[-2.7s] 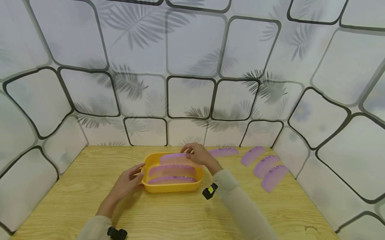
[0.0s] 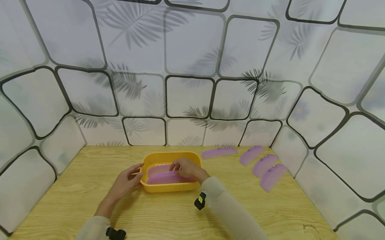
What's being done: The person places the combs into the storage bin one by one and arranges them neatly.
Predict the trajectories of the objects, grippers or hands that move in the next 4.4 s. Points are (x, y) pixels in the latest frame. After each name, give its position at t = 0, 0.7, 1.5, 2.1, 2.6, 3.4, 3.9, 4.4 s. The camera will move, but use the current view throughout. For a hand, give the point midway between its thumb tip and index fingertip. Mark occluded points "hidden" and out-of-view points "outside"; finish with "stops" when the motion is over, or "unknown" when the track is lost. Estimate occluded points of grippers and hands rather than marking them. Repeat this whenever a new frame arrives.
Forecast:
right hand: (173, 172) (176, 173) (180, 167) (190, 157) (202, 152) (211, 152) (214, 153) (218, 152)

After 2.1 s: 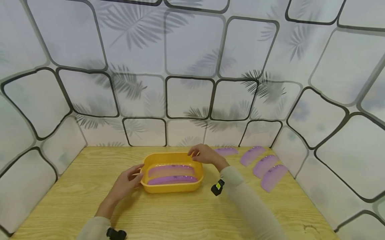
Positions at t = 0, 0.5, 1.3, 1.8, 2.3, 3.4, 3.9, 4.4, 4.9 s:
translucent purple comb: (223, 152) (223, 152) (223, 152) (216, 153) (217, 153) (213, 156) stops
right hand: (191, 157) (202, 153) (211, 152) (214, 153) (219, 153) (220, 157) (220, 157) (220, 156) (222, 155)

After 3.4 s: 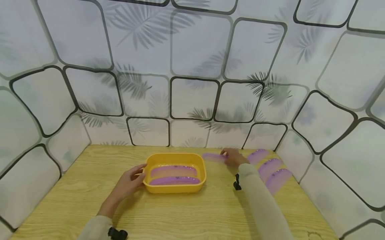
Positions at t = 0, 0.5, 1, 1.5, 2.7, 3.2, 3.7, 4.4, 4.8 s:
translucent purple comb: (219, 158) (220, 159) (221, 159) (221, 158) (212, 150) (201, 150) (192, 153) (185, 159) (181, 163)
right hand: (223, 159) (223, 159) (223, 158) (225, 157) (216, 147) (205, 147) (196, 149) (188, 153) (184, 156)

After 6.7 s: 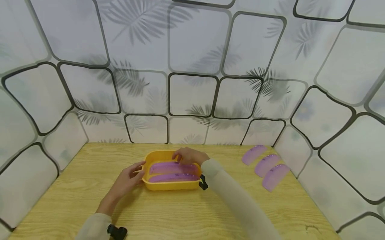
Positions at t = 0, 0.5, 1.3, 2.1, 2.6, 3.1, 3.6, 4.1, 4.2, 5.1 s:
translucent purple comb: (276, 177) (276, 177) (276, 177) (276, 177) (276, 177) (273, 180) (274, 180) (271, 183) (271, 184) (265, 181)
right hand: (178, 161) (187, 156) (225, 155) (254, 161) (266, 165) (272, 169) (274, 174) (269, 178) (268, 179) (258, 173)

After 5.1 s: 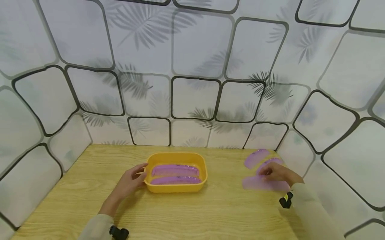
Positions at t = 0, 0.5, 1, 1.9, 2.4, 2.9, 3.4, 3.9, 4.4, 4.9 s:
translucent purple comb: (266, 183) (266, 182) (263, 180) (256, 174) (246, 170) (233, 166) (219, 165) (211, 166) (204, 166) (197, 166)
right hand: (260, 177) (259, 175) (257, 173) (248, 165) (237, 161) (225, 157) (213, 158) (205, 159) (198, 159) (192, 160)

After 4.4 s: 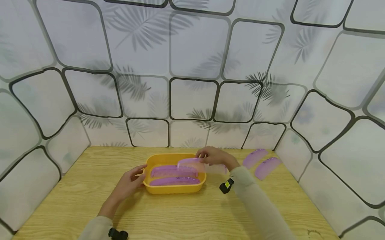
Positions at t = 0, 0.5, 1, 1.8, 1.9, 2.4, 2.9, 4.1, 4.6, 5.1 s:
translucent purple comb: (202, 166) (195, 167) (188, 168) (178, 169) (176, 170) (175, 175) (174, 177) (174, 180) stops
right hand: (197, 160) (191, 161) (184, 161) (175, 163) (174, 163) (172, 167) (171, 171) (170, 178) (172, 177) (181, 171)

